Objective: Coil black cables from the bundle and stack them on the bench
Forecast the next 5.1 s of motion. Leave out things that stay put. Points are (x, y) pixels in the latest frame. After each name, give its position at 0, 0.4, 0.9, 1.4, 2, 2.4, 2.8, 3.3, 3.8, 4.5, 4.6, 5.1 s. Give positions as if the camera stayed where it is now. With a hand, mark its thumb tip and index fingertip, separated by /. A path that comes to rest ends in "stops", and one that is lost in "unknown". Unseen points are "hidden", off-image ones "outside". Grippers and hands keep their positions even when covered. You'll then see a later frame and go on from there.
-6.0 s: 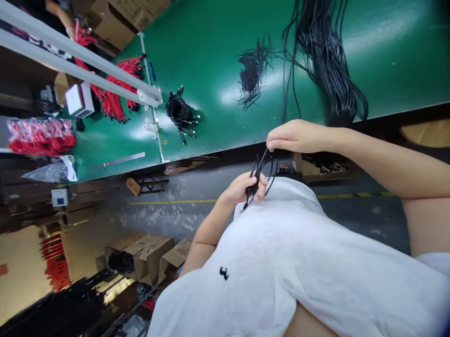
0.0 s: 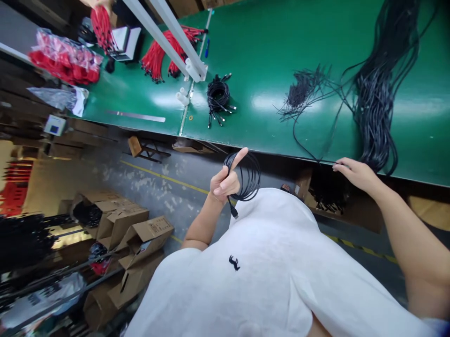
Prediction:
black cable with plugs: (243, 176) (247, 170) (263, 179) (253, 186) (232, 168) (241, 175) (253, 153) (258, 144) (252, 137) (262, 140) (257, 138) (249, 144)
black twist tie: hidden hidden hidden hidden hidden hidden hidden (300, 108) (304, 100) (260, 142) (256, 144) (252, 146)
left hand: (228, 159)/(240, 150) (264, 172)/(267, 175) (269, 188)/(268, 195) (254, 199)/(256, 205) (233, 170)/(234, 181) (242, 166)/(238, 178) (260, 152)/(260, 168) (260, 150)/(257, 157) (255, 134)/(256, 148) (256, 140)/(257, 139) (253, 143)/(252, 137) (249, 148)/(253, 142)
right hand: (330, 167)/(332, 170) (298, 197)/(297, 200) (284, 186)/(280, 175) (261, 177)/(256, 179) (233, 171)/(238, 176) (253, 170)/(250, 162) (264, 157)/(252, 156) (296, 111)/(296, 114) (304, 98)/(301, 101) (253, 138)/(254, 142) (251, 143)/(252, 147) (253, 147)/(255, 149)

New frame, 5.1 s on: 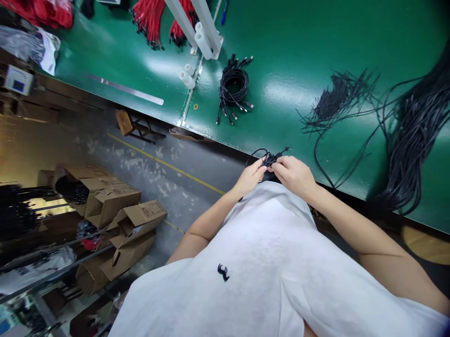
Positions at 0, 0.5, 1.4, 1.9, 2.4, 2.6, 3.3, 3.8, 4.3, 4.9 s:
black cable with plugs: (267, 161) (269, 171) (275, 152) (280, 166) (284, 145) (288, 166) (283, 114) (246, 78) (237, 86) (253, 80)
black twist tie: (270, 165) (271, 155) (274, 138) (277, 146) (284, 147) (283, 150) hidden hidden hidden hidden
left hand: (266, 166)/(270, 158) (280, 172)/(272, 177) (276, 141)/(272, 144) (280, 150)/(280, 150) (287, 155)/(284, 146) (287, 154)/(285, 154) (279, 139)/(284, 142) (235, 95)/(242, 102) (230, 93)/(230, 99) (287, 169)/(287, 171)
right hand: (273, 168)/(273, 168) (276, 174)/(277, 174) (280, 141)/(282, 143) (284, 148)/(284, 150) (289, 151)/(289, 153) (288, 150)/(288, 153) (299, 126)/(296, 120) (280, 139)/(278, 132) (271, 169)/(271, 167) (318, 192)/(322, 198)

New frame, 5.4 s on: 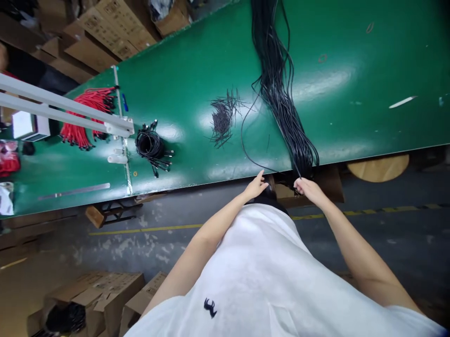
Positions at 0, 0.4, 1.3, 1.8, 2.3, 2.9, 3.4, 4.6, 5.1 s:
black cable with plugs: (298, 185) (299, 188) (310, 215) (271, 198) (237, 219) (220, 223) (233, 233) (226, 241) (194, 241)
left hand: (268, 184)/(264, 172) (264, 166)/(264, 163) (283, 220)/(279, 221) (223, 222)/(225, 226) (211, 245)/(217, 242) (201, 228)/(210, 217) (231, 238)/(243, 238) (218, 243)/(226, 249) (170, 228)/(180, 213)
right hand: (297, 179)/(295, 187) (306, 187)/(303, 186) unknown

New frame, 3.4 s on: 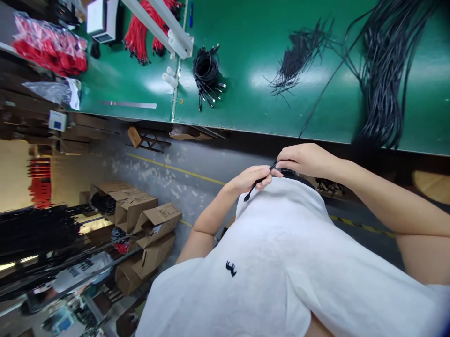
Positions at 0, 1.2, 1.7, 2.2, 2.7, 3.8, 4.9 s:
black cable with plugs: (271, 170) (261, 175) (229, 165) (274, 167) (245, 168) (209, 147) (227, 155)
left hand: (273, 168)/(279, 178) (257, 170)/(260, 179) (214, 143)/(225, 135) (281, 170)/(284, 180) (233, 149)/(248, 144) (188, 138)/(193, 124) (225, 144)/(231, 137)
right hand: (276, 164)/(279, 167) (289, 148)/(288, 154) unknown

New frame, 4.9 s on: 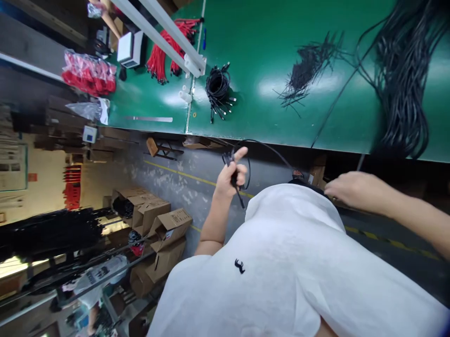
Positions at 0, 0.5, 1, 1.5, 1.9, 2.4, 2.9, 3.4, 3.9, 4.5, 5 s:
black cable with plugs: (238, 167) (289, 183) (238, 168) (274, 182) (260, 175) (251, 184) (239, 189) (242, 192) (235, 181) (269, 189) (264, 193)
left hand: (237, 157)/(243, 150) (292, 190)/(301, 200) (214, 157)/(224, 147) (277, 191)/(285, 198) (234, 161)/(246, 153) (244, 173)/(256, 169) (220, 180)/(233, 176) (232, 187)/(244, 179) (253, 179)/(260, 178) (272, 200)/(276, 208) (267, 198)/(264, 203)
right hand: (335, 185)/(332, 188) (305, 178)/(308, 183) (368, 160)/(367, 165) (312, 159)/(307, 166) (332, 152)/(333, 160) (266, 159)/(259, 140) (292, 148)/(296, 151) (334, 130)/(336, 126) unknown

